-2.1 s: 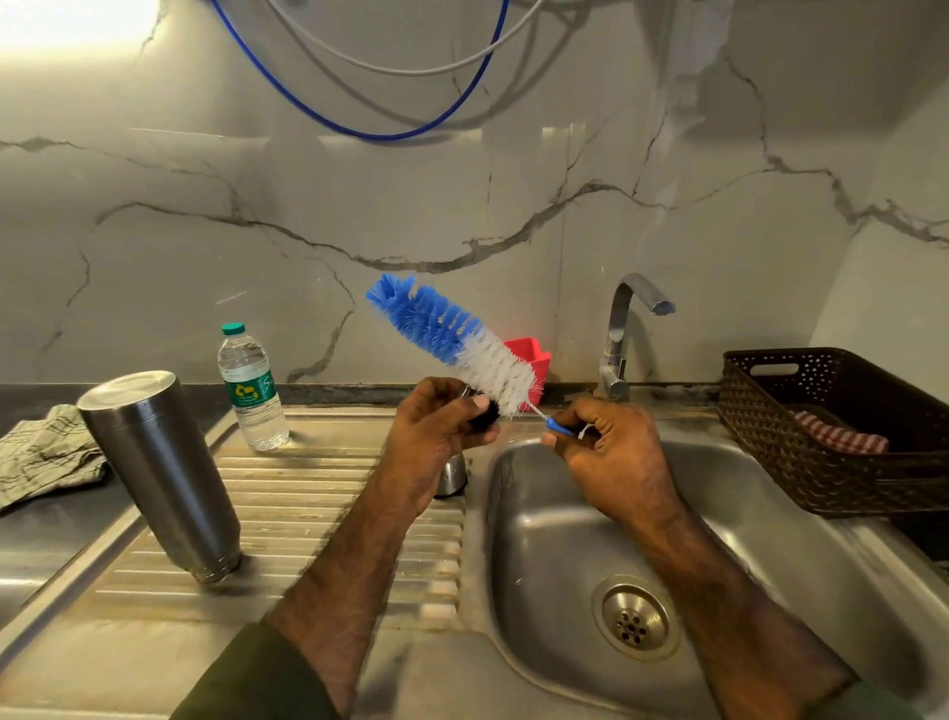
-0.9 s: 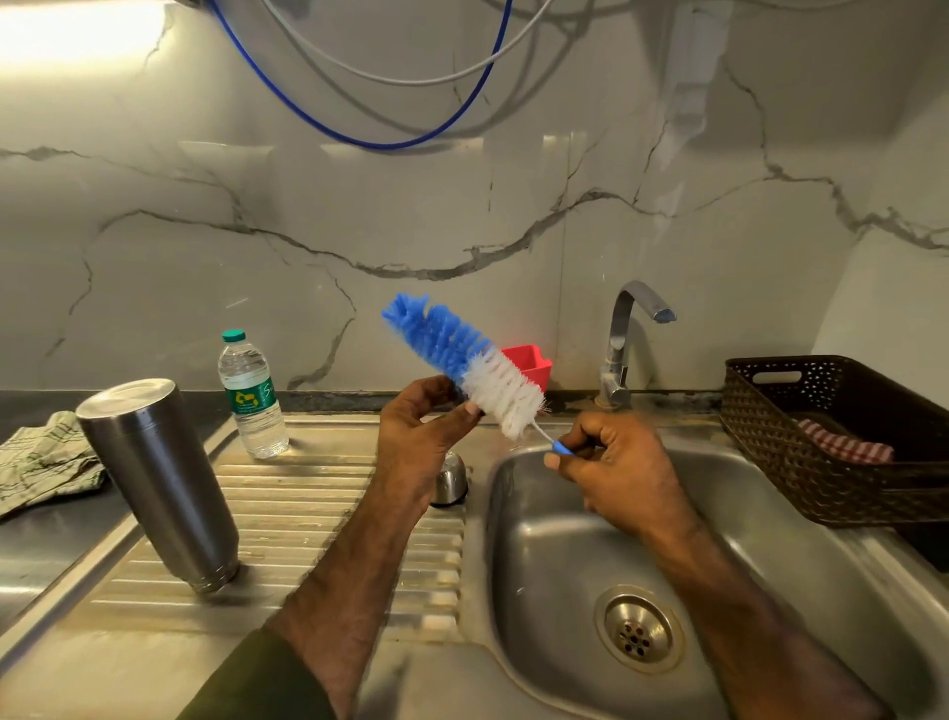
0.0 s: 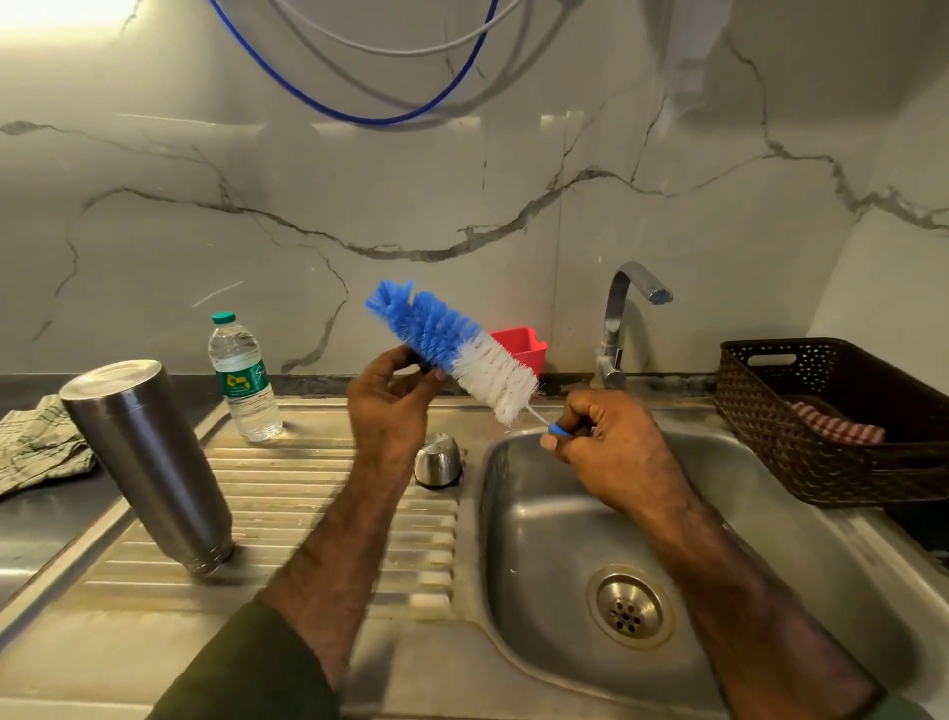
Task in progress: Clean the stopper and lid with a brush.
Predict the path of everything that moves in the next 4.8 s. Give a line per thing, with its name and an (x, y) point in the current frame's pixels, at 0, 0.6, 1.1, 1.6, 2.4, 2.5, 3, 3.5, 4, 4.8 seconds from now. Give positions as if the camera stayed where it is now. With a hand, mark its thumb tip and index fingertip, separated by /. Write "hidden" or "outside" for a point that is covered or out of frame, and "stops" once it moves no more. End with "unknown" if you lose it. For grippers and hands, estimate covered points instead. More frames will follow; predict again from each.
blue and white bottle brush: (485, 368) (497, 351) (484, 343) (485, 343) (491, 327) (499, 329) (475, 355) (499, 354) (488, 348) (498, 358)
black flask stopper: (426, 361) (466, 372) (463, 377) (462, 371) (465, 363) (468, 357) (428, 352) (482, 392) (429, 342) (453, 347)
left hand: (452, 378)/(431, 351) (474, 389)/(454, 354) (454, 364)/(465, 371) (440, 363)/(454, 366) (455, 365)/(474, 366) (457, 364)/(466, 360) (431, 362)/(447, 354) (466, 405)/(470, 365) (419, 360)/(430, 353) (434, 369)/(442, 349)
right hand: (542, 438)/(556, 436) (541, 428)/(557, 430) (529, 423)/(545, 425) (542, 426)/(557, 427) (537, 411)/(552, 427) (539, 419)/(549, 433) (528, 430)/(546, 441) (567, 413)/(581, 428) (541, 428)/(556, 444) (547, 421)/(562, 440)

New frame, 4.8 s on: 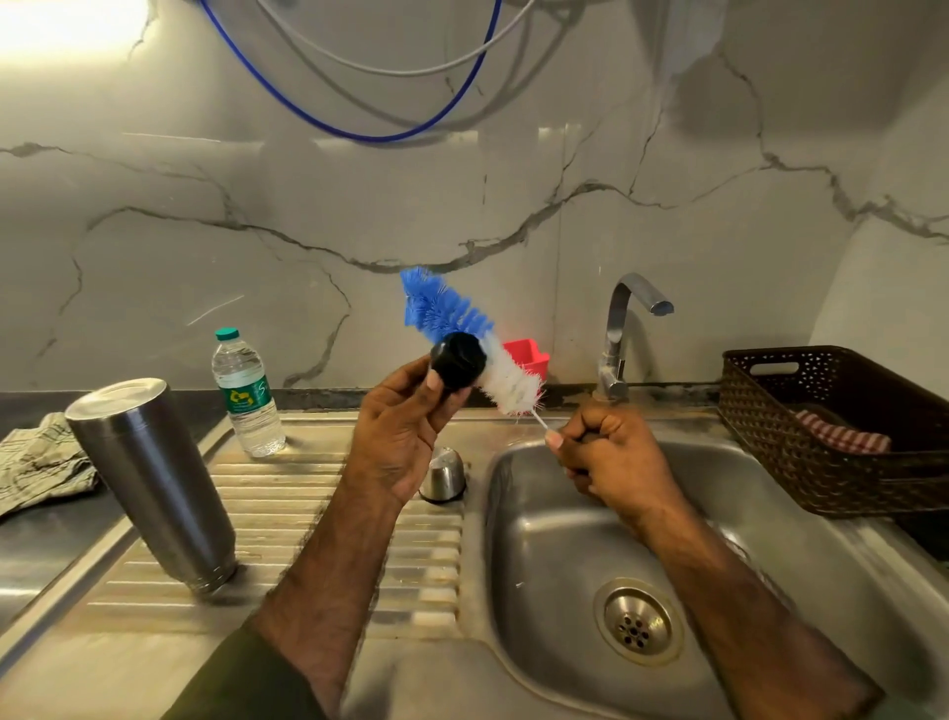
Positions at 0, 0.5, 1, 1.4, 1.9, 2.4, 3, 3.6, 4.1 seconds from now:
black flask stopper: (457, 361) (445, 374) (451, 382) (456, 380) (476, 385) (449, 374) (484, 398) (471, 384) (453, 390)
left hand: (438, 383)/(445, 362) (448, 387)/(438, 363) (462, 398)/(450, 375) (464, 400)/(447, 375) (465, 393)/(465, 373) (436, 390)/(443, 379) (469, 404)/(465, 382) (454, 396)/(447, 379) (455, 395)/(445, 381)
right hand: (551, 433)/(567, 453) (541, 435)/(559, 449) (539, 432)/(554, 449) (539, 435)/(556, 451) (547, 434)/(560, 451) (546, 450)/(559, 467) (550, 440)/(566, 458) (551, 449)/(571, 465) (554, 458)/(570, 471)

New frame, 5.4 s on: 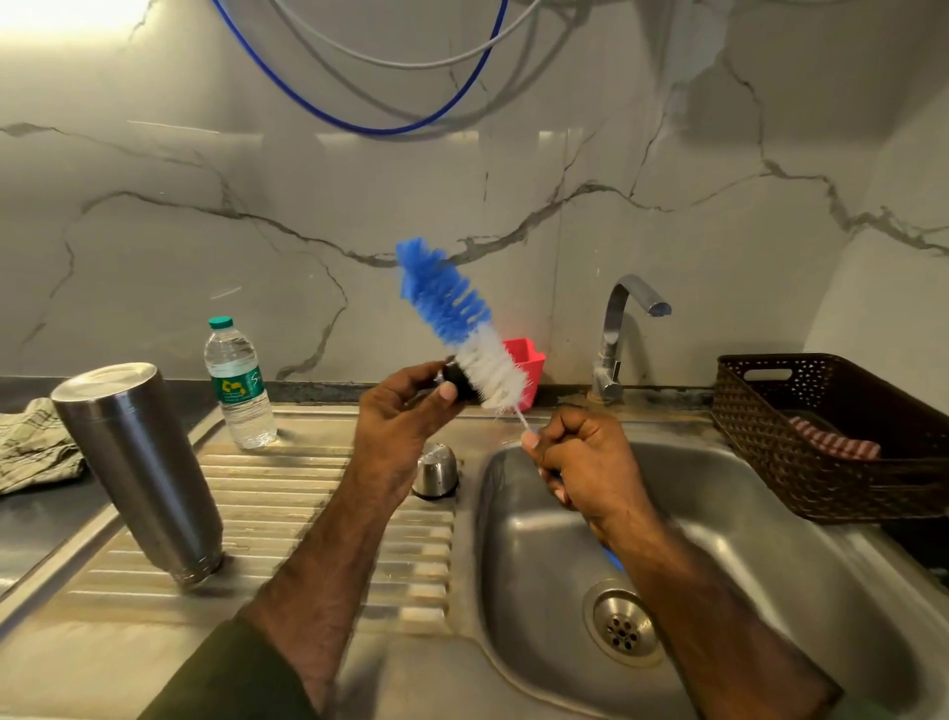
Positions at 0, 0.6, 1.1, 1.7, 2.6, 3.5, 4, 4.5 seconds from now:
blue and white bottle brush: (486, 361) (498, 350) (494, 367) (492, 357) (501, 358) (528, 328) (502, 338) (477, 380)
black flask stopper: (460, 382) (466, 374) (451, 373) (476, 394) (466, 374) (505, 416) (502, 417) (414, 380)
left hand: (456, 392)/(450, 369) (451, 389)/(443, 370) (443, 388)/(438, 369) (471, 410)/(461, 383) (462, 395)/(453, 382) (489, 405)/(512, 401) (482, 407)/(494, 397) (409, 369)/(416, 367)
right hand: (532, 437)/(551, 455) (538, 430)/(558, 450) (540, 443)/(558, 460) (534, 433)/(551, 451) (536, 441)/(552, 457) (524, 420)/(522, 398) (537, 401)/(523, 429) (526, 437)/(519, 452)

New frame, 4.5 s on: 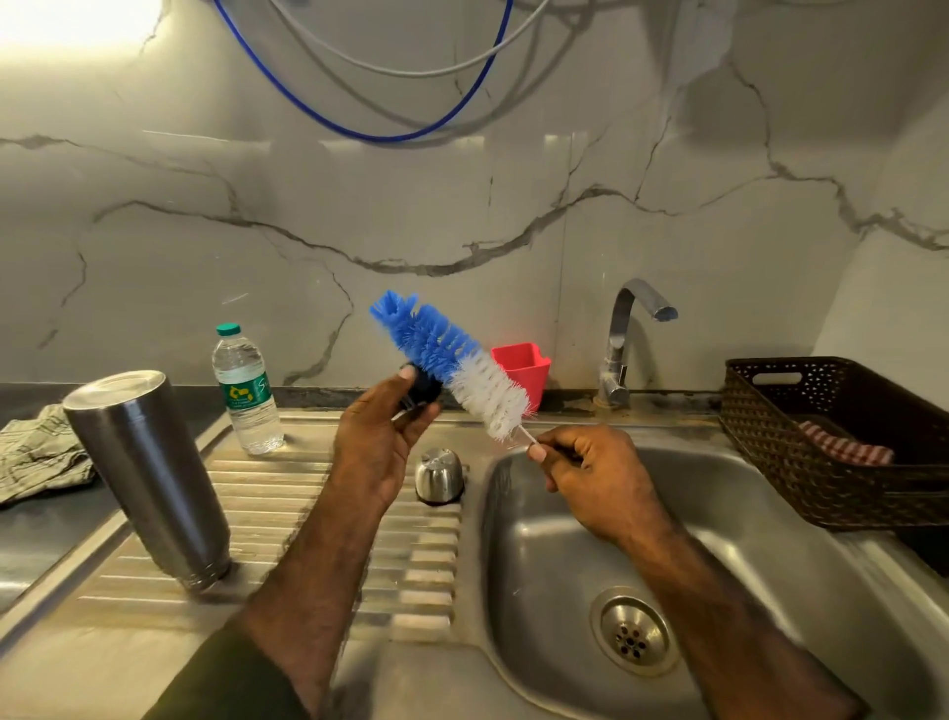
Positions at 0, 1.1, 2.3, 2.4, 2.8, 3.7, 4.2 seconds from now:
blue and white bottle brush: (482, 386) (494, 395) (482, 395) (479, 380) (491, 374) (499, 372) (492, 390)
black flask stopper: (420, 386) (440, 392) (438, 401) (452, 412) (448, 395) (475, 407) (446, 391)
left hand: (414, 375)/(421, 373) (443, 390)/(445, 382) (435, 388)/(446, 393) (446, 392)/(458, 397) (441, 385)/(452, 381) (456, 392)/(470, 388) (432, 379)/(443, 380)
right hand: (532, 442)/(524, 457) (533, 457)/(531, 472) (531, 456)/(520, 477) (526, 449)/(511, 471) (539, 436)/(522, 463) (543, 443)/(529, 468) (537, 449)/(530, 476)

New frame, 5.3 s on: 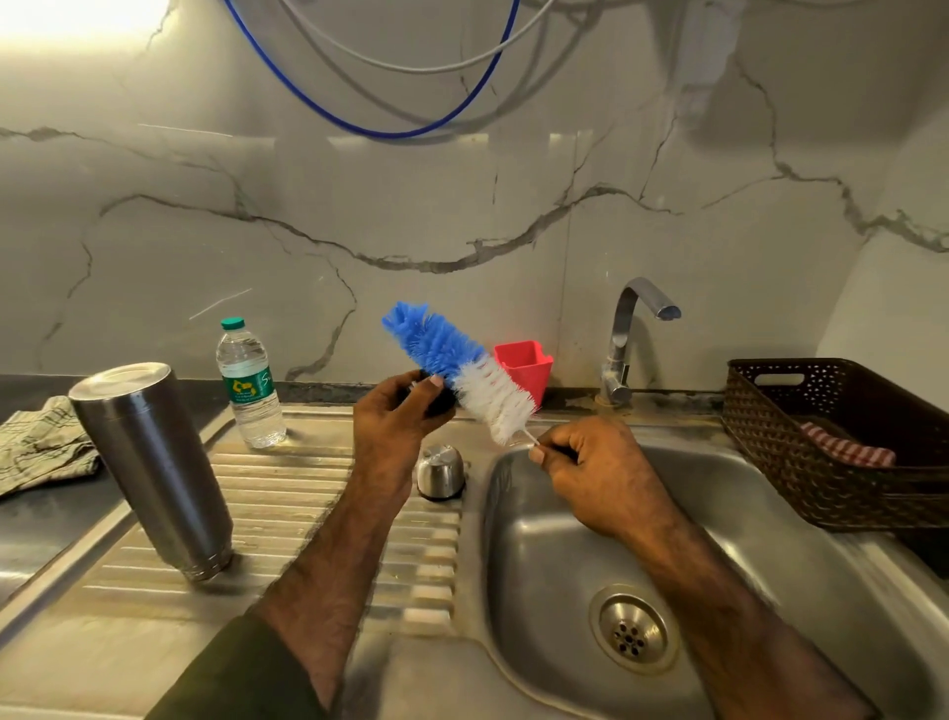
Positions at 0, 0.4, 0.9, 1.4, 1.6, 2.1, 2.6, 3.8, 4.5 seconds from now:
blue and white bottle brush: (488, 389) (498, 378) (508, 377) (521, 345) (533, 337) (556, 324) (531, 324) (388, 398) (537, 357)
black flask stopper: (436, 395) (470, 413) (478, 399) (502, 428) (501, 421) (505, 424) (488, 427) (352, 522) (352, 522)
steel cup-shaped flask lid: (439, 472) (439, 472) (439, 472) (439, 472) (439, 472) (439, 472) (439, 472) (439, 472) (464, 441)
left hand: (446, 388)/(444, 378) (470, 412)/(472, 393) (486, 401)/(477, 380) (500, 424)/(504, 414) (495, 416)/(499, 410) (502, 415)/(498, 418) (491, 425)/(483, 415) (377, 506)/(346, 451) (470, 438)/(461, 414)
right hand: (532, 447)/(539, 472) (545, 438)/(538, 463) (534, 438)/(536, 468) (536, 418)/(527, 433) (529, 427)/(526, 427) (537, 414)/(535, 403) (504, 413)/(500, 414) (435, 446)/(427, 465) (583, 408)/(590, 403)

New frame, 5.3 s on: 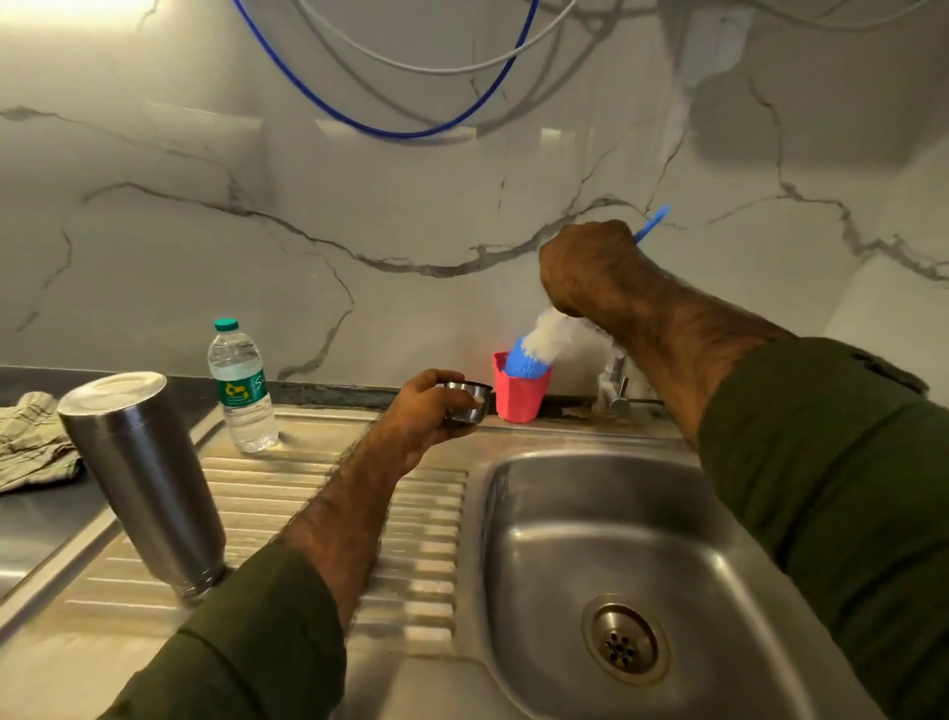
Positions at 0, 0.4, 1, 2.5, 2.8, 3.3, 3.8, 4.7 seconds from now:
blue and white bottle brush: (541, 347) (541, 334) (557, 312) (507, 390) (522, 397) (529, 397) (538, 427) (530, 410)
steel cup-shaped flask lid: (466, 402) (454, 405) (478, 384) (438, 381) (429, 368) (464, 391) (462, 438) (439, 351)
left hand: (473, 407)/(465, 387) (469, 388)/(457, 385) (481, 389)/(469, 373) (455, 397)/(427, 367) (450, 387)/(419, 355) (461, 426)/(446, 371) (439, 445)/(462, 413) (426, 362)/(445, 353)

